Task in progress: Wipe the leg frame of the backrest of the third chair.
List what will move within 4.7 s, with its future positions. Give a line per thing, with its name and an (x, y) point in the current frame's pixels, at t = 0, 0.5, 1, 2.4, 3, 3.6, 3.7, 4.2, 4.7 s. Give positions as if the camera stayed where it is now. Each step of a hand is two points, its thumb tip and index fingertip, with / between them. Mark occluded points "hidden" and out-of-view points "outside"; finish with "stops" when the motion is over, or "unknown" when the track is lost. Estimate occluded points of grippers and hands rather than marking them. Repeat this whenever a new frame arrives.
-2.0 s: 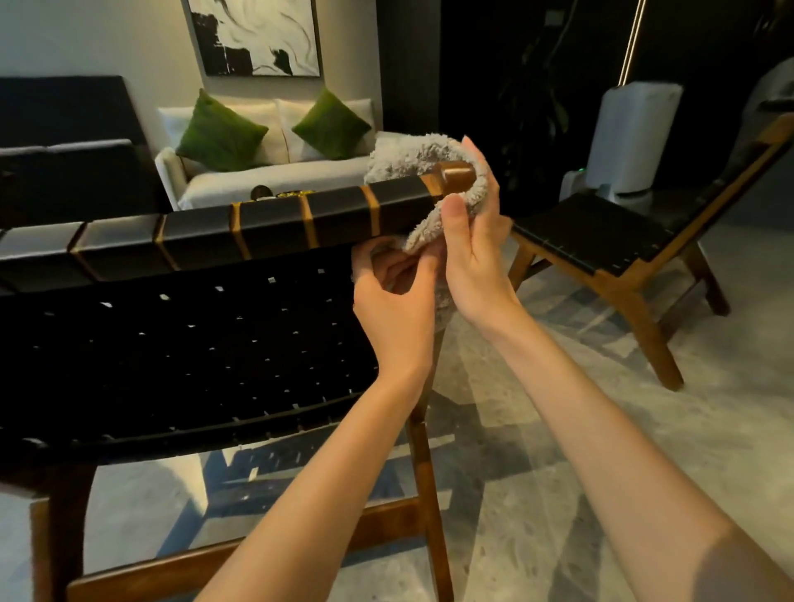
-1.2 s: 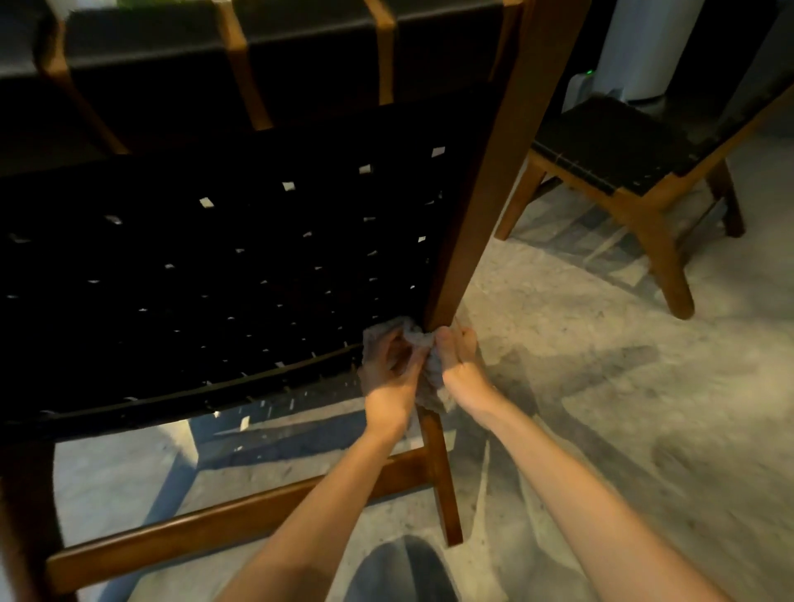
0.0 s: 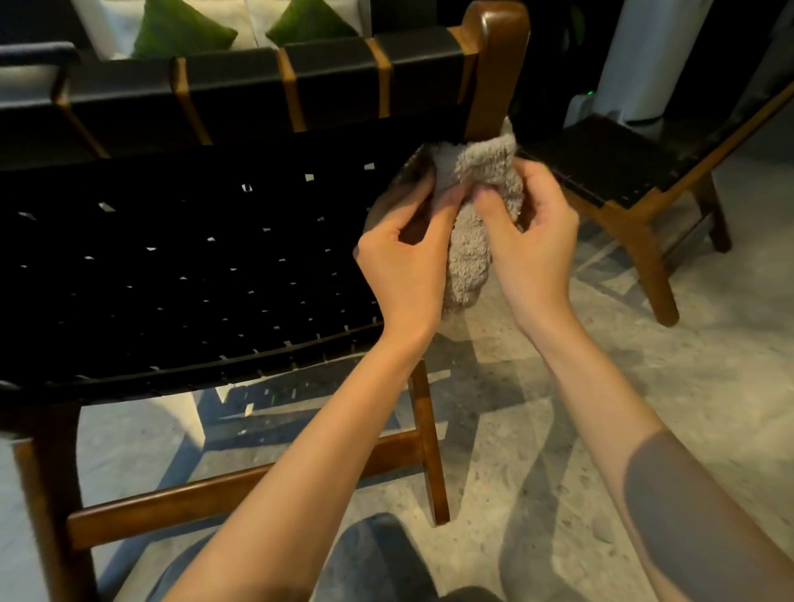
gray fluffy cleaning cloth: (470, 209) (424, 339) (415, 370) (443, 513) (438, 457) (358, 452) (344, 436) (377, 301) (414, 178)
left hand: (452, 190)/(425, 170) (413, 337)/(410, 329) (406, 358)/(398, 359) (431, 506)/(426, 511) (430, 443)/(424, 428) (346, 424)/(345, 408) (326, 407)/(328, 399) (225, 331)/(237, 274) (210, 310)/(237, 240)
right hand: (482, 188)/(486, 167) (433, 334)/(430, 325) (422, 359)/(413, 354) (448, 507)/(450, 519) (435, 450)/(445, 445) (356, 431)/(378, 419) (356, 415)/(378, 388) (400, 288)/(435, 281) (376, 236)/(377, 207)

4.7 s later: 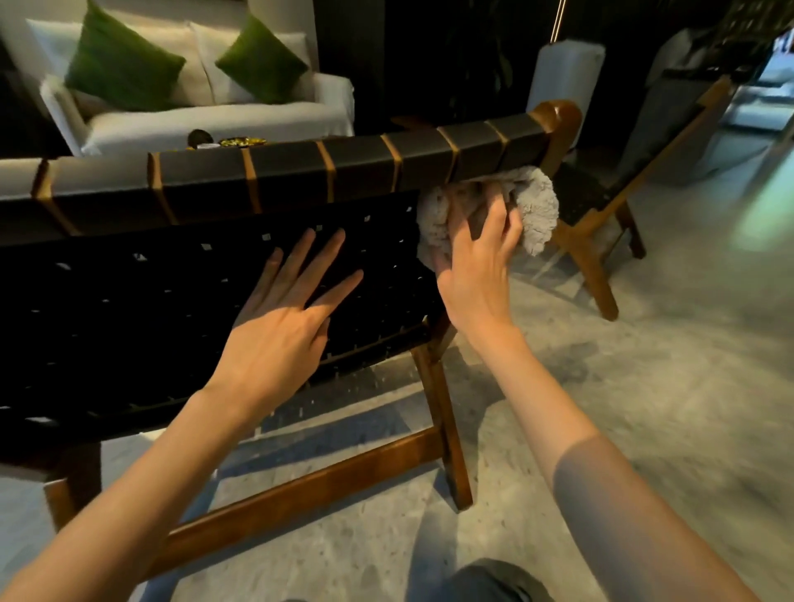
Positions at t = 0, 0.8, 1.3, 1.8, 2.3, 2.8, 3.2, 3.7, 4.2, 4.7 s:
gray fluffy cleaning cloth: (481, 209) (453, 211) (428, 235) (436, 237) (422, 240) (407, 296) (427, 229) (393, 335) (366, 246) (337, 310)
left hand: (318, 320)/(353, 260) (308, 322)/(351, 265) (307, 318)/(353, 266) (304, 319)/(346, 269) (304, 317)/(351, 265) (305, 324)/(351, 269) (308, 325)/(350, 272) (305, 335)/(343, 284) (268, 340)/(290, 276) (242, 345)/(265, 283)
right hand: (450, 253)/(448, 230) (451, 246)/(426, 220) (407, 263)/(406, 243) (450, 290)/(432, 251) (431, 247)/(423, 216) (432, 300)/(414, 285) (438, 233)/(436, 216) (407, 348)/(386, 332) (360, 250)/(375, 225) (359, 343)/(334, 317)

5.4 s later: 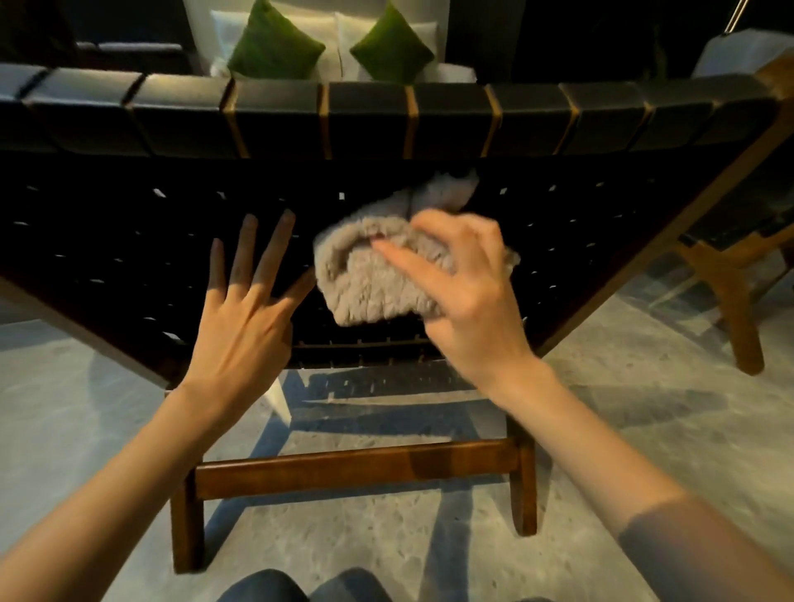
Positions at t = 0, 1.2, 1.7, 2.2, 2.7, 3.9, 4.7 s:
gray fluffy cleaning cloth: (391, 261) (331, 344) (276, 229) (306, 350) (143, 238) (64, 279) (137, 308)
left hand: (278, 314)/(317, 246) (212, 323)/(232, 239) (156, 309)/(160, 218) (158, 308)/(160, 218) (26, 323)/outside outside (13, 356)/outside
right hand: (442, 269)/(394, 228) (362, 358)/(318, 330) (287, 268)/(272, 207) (314, 368)/(293, 339) (188, 239)/(134, 209) (113, 297)/(42, 256) (139, 339)/(146, 315)

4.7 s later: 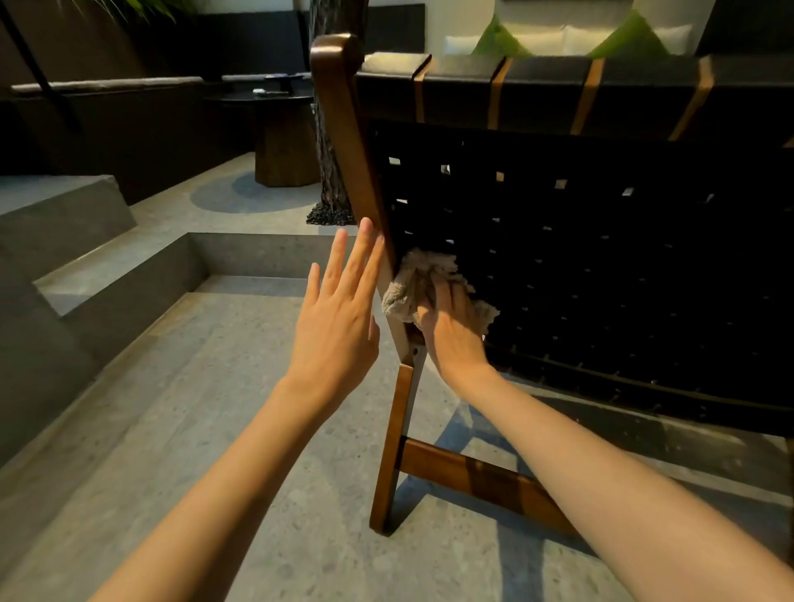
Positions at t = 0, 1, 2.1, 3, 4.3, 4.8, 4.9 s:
gray fluffy cleaning cloth: (426, 288) (584, 381) outside outside (677, 548) (577, 540) (570, 525)
left hand: (370, 308)/(376, 229) (513, 387)/(530, 328) (698, 438)/(703, 401) (666, 448)/(692, 391) (672, 499)/(663, 495) (552, 488)/(548, 483) (525, 500)/(518, 484)
right hand: (425, 316)/(427, 296) (591, 425)/(585, 396) outside outside (675, 524)/(681, 479) (583, 498)/(595, 496) (570, 483)/(578, 481)

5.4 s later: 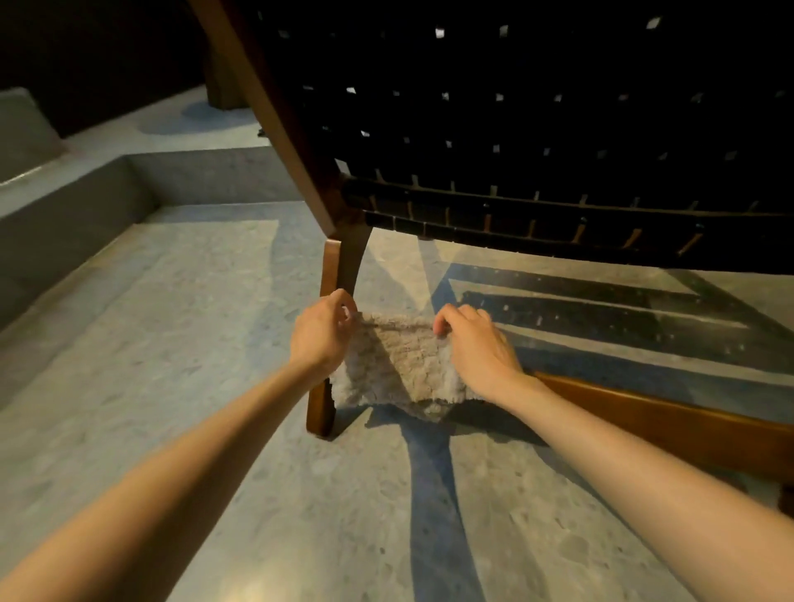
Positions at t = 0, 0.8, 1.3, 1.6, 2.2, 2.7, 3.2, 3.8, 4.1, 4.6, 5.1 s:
gray fluffy cleaning cloth: (397, 362) (519, 395) (716, 440) (631, 423) (397, 368) (411, 366) (415, 365) (414, 360) (499, 376) (670, 413) (600, 402)
left hand: (350, 309)/(355, 308) (497, 374)/(506, 350) (699, 422)/(701, 389) (618, 410)/(619, 380) (376, 355)/(385, 326) (380, 362)/(386, 327) (393, 359)/(361, 348) (406, 364)/(356, 341) (495, 384)/(436, 355) (672, 431)/(605, 376) (583, 415)/(547, 364)
right hand: (460, 336)/(434, 329) (564, 391)/(568, 377) (749, 442)/(750, 387) (653, 424)/(665, 388) (412, 366)/(420, 328) (438, 385)/(441, 344) (442, 392)/(473, 401) (442, 378)/(489, 385) (534, 395)/(592, 407) (721, 437)/outside (629, 424)/(703, 410)

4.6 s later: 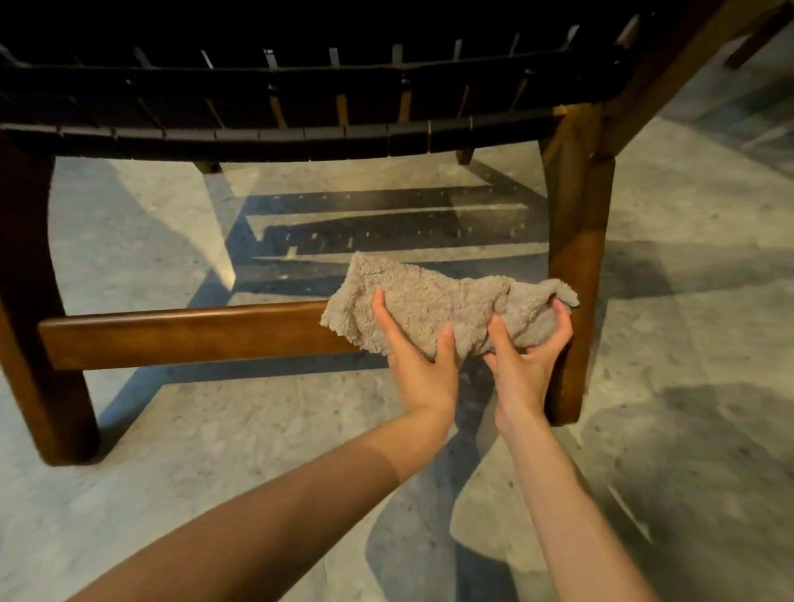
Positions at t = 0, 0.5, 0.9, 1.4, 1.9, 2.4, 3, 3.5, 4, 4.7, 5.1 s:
gray fluffy cleaning cloth: (447, 307) (381, 316) (166, 332) (97, 344) outside hidden hidden outside outside outside outside
left hand: (449, 325)/(381, 287) (367, 335)/(320, 290) (143, 345)/(70, 310) (66, 344)/(34, 325) outside unknown
right hand: (491, 316)/(551, 295) (413, 330)/(465, 297) (194, 354)/(234, 293) (137, 331)/(170, 304) outside unknown

